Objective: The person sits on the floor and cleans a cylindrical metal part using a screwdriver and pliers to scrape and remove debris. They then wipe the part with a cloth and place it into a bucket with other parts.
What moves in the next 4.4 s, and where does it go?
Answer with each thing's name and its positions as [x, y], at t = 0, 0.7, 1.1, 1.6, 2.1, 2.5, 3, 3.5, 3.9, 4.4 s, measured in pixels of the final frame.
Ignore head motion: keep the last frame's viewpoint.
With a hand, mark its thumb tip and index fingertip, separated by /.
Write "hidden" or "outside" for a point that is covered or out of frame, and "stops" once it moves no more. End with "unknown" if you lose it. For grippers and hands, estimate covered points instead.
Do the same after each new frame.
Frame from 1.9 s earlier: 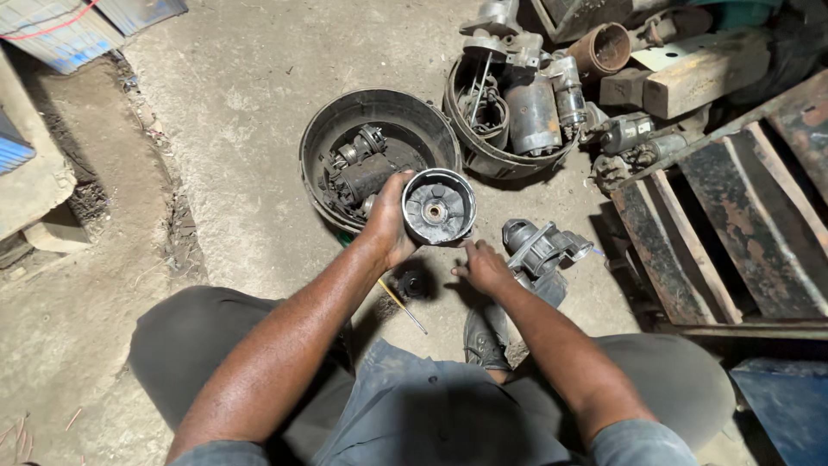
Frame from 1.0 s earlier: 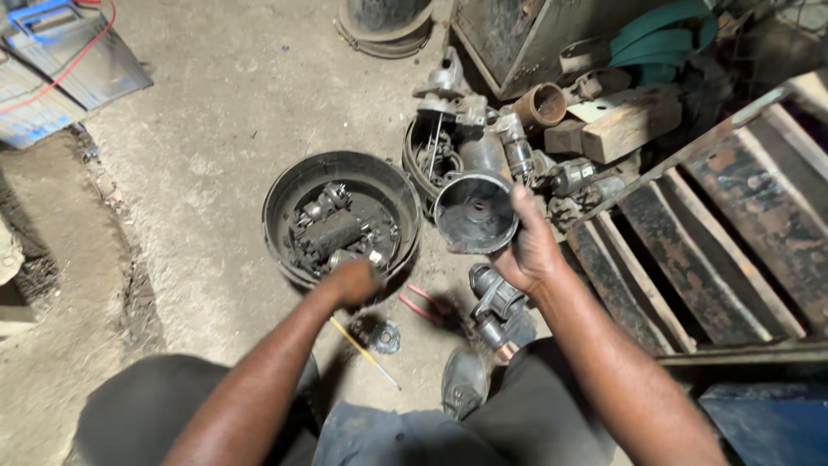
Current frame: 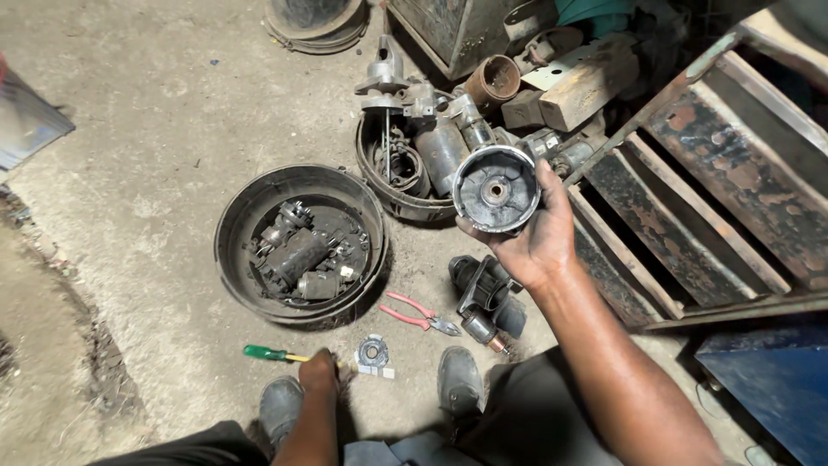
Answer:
round metal end cap: [497, 190] [484, 211] [467, 215] [444, 221] [441, 225] [442, 225] [429, 227] stops
green-handled screwdriver: [310, 360] [230, 417] [369, 397] [375, 397] [303, 404] [322, 432] [327, 405] [287, 389] [300, 443] [266, 401]
left hand: [324, 350]/[332, 360] [367, 233]/[351, 227] [425, 275]/[416, 268] [427, 293]/[417, 284] [417, 294]/[405, 291] [416, 293]/[405, 300] [407, 297]/[394, 294] [398, 277]/[388, 287] [413, 301]/[404, 290] [401, 284]/[395, 279]
right hand: [545, 163]/[494, 157] [541, 189]/[484, 175] [512, 197]/[474, 184] [485, 200]/[452, 182] [483, 202]/[443, 192] [484, 200]/[445, 191] [456, 223]/[450, 177] [472, 202]/[438, 196] stops

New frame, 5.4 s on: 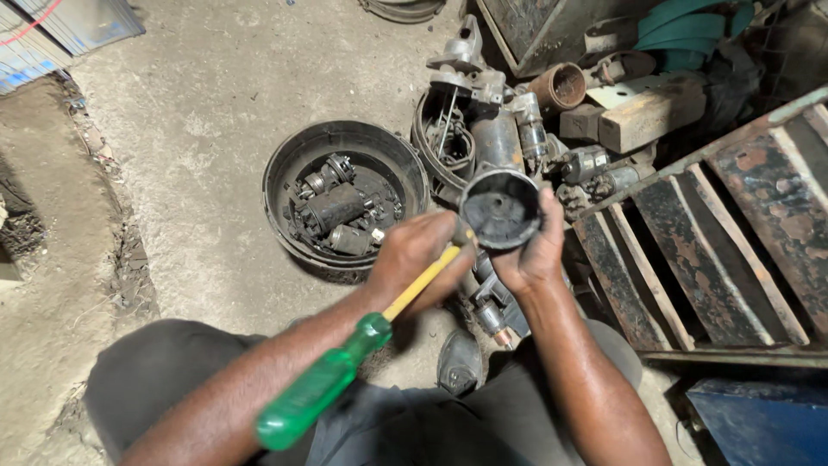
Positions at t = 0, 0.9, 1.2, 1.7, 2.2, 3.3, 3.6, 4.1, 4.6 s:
round metal end cap: [501, 208] [498, 210] [494, 210] [481, 215] [487, 213] stops
green-handled screwdriver: [392, 312] [382, 296] [380, 315] [382, 297] [432, 353] [444, 368] [444, 370] [440, 359] [426, 331]
left hand: [473, 243]/[457, 243] [473, 257]/[470, 243] [470, 256]/[460, 246] [469, 246]/[461, 236] [475, 288]/[486, 258] [477, 287]/[478, 273] [487, 283]/[488, 267] [485, 273]/[483, 258] [480, 260]/[468, 256]
right hand: [548, 188]/[505, 176] [545, 181]/[494, 176] [541, 184]/[497, 179] [526, 184]/[485, 184] [527, 185]/[490, 185] [540, 184]/[498, 181] [536, 186]/[495, 183] stops

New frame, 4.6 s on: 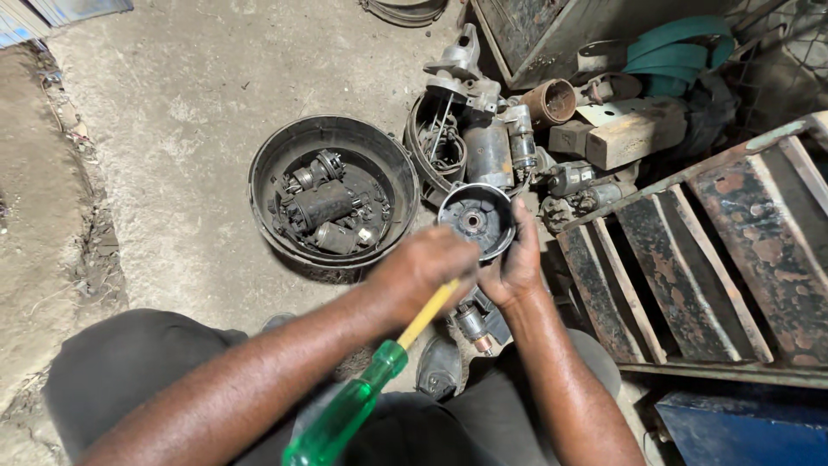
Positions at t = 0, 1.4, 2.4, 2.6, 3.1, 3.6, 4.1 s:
round metal end cap: [476, 221] [480, 210] [491, 207] [492, 207] [486, 211] stops
green-handled screwdriver: [409, 335] [374, 266] [339, 238] [333, 236] [346, 240] [392, 287] [385, 291]
left hand: [467, 267]/[455, 263] [445, 223]/[438, 224] [438, 206]/[427, 210] [445, 208]/[434, 211] [444, 207]/[432, 210] [457, 228]/[446, 232] [447, 229]/[435, 232]
right hand: [521, 193]/[478, 188] [526, 189]/[483, 182] [541, 190]/[491, 180] [542, 190]/[489, 179] [535, 188]/[482, 181] [520, 194]/[490, 186] [525, 193]/[491, 185]

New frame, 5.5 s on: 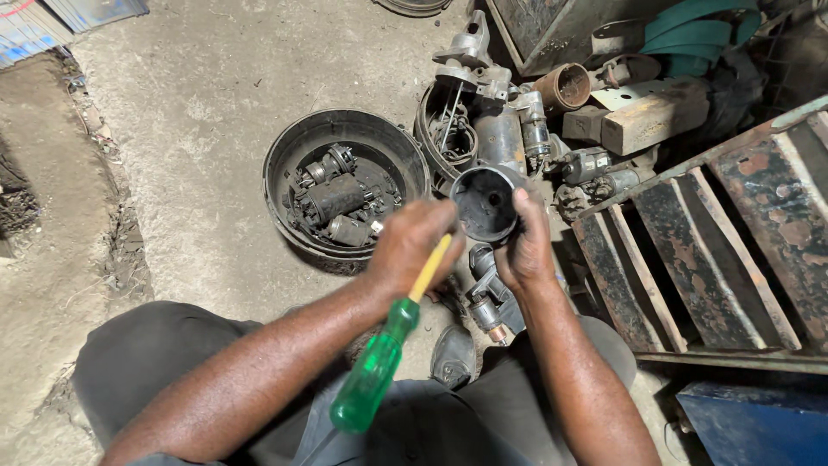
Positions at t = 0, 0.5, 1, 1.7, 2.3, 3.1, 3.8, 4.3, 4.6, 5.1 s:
round metal end cap: [488, 202] [494, 197] [446, 220] [445, 219] [474, 209] [457, 212] [407, 195] [403, 194] [404, 198] [418, 208]
green-handled screwdriver: [418, 290] [389, 238] [373, 150] [357, 181] [394, 299] [399, 190] [348, 171] [345, 168] [349, 166] [366, 184]
left hand: [454, 233]/[443, 234] [455, 223]/[446, 222] [407, 189]/[403, 189] [369, 203]/[374, 194] [395, 282]/[400, 278] [428, 195]/[429, 211] [369, 165]/[386, 177] [365, 159]/[383, 172] [369, 154]/[390, 165] [387, 183]/[406, 185]
right hand: [525, 190]/[504, 169] [520, 192]/[515, 172] [433, 253]/[454, 198] [432, 247]/[461, 199] [457, 229]/[493, 192] [451, 223]/[478, 187] [482, 202]/[477, 186] [477, 205]/[471, 180] [470, 208]/[464, 188] [463, 218]/[445, 211]

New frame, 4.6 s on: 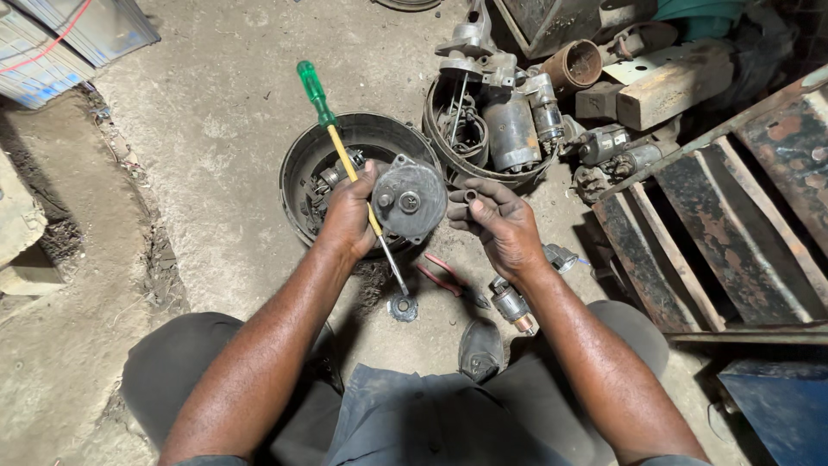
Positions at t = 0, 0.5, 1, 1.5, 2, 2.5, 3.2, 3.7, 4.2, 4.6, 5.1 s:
round metal end cap: [409, 199] [424, 209] [446, 209] [445, 225] [456, 227] [487, 241] [473, 239] [473, 238] [473, 240] [479, 240] [479, 243]
green-handled screwdriver: [352, 175] [371, 189] [382, 190] [406, 220] [432, 233] [465, 251] [433, 242] [435, 247] [435, 248] [435, 244] [437, 238]
small bronze bushing: [471, 197] [468, 200] [466, 203] [474, 210] [483, 218] [493, 227] [464, 237] stops
left hand: [370, 161]/[392, 169] [392, 186]/[411, 186] [410, 214]/[416, 186] [417, 196]/[452, 208] [441, 206]/[459, 215] [460, 212]/[489, 231] [433, 211]/[468, 217] [434, 211]/[467, 219] [431, 212]/[467, 218] [435, 209]/[470, 217] [443, 215]/[475, 233]
right hand: [474, 203]/[467, 183] [468, 215]/[450, 209] [473, 204]/[459, 199] [446, 234]/[438, 222] [466, 237]/[473, 220] [476, 241]/[496, 215] [460, 255]/[469, 223] [464, 247]/[468, 226] [465, 251]/[467, 228] [467, 243]/[477, 211] [467, 242]/[470, 220]

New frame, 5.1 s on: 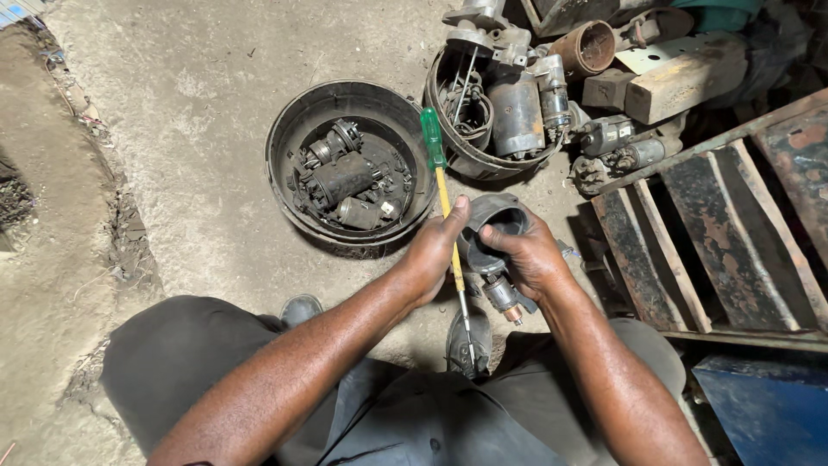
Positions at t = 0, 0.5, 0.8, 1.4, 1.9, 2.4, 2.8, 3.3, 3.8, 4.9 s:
round metal end cap: [494, 232] [480, 228] [472, 229] [486, 213] [482, 219] [474, 216] [474, 217] [473, 225] [627, 191] [680, 246]
green-handled screwdriver: [449, 224] [433, 224] [422, 218] [363, 99] [360, 115] [470, 192] [468, 209] [495, 217] [412, 252] [414, 324]
small bronze bushing: [474, 226] [472, 226] [467, 225] [488, 213] [483, 220] [477, 219] [473, 217] hidden hidden [669, 235]
left hand: [459, 200]/[489, 220] [443, 196]/[467, 210] [440, 188]/[443, 210] [377, 122]/[394, 111] [400, 129]/[400, 130] [511, 204]/[508, 196] [515, 220]/[511, 213] [505, 209]/[502, 198] [421, 254]/[409, 245] [425, 282]/[428, 261]
right hand: [481, 230]/[484, 205] [488, 217]/[477, 204] [499, 200]/[477, 197] [520, 191]/[487, 190] [513, 198]/[480, 201] [506, 197]/[474, 199] [506, 197]/[471, 198] [505, 197]/[467, 200] [689, 188]/[644, 158] [754, 242]/[679, 210]

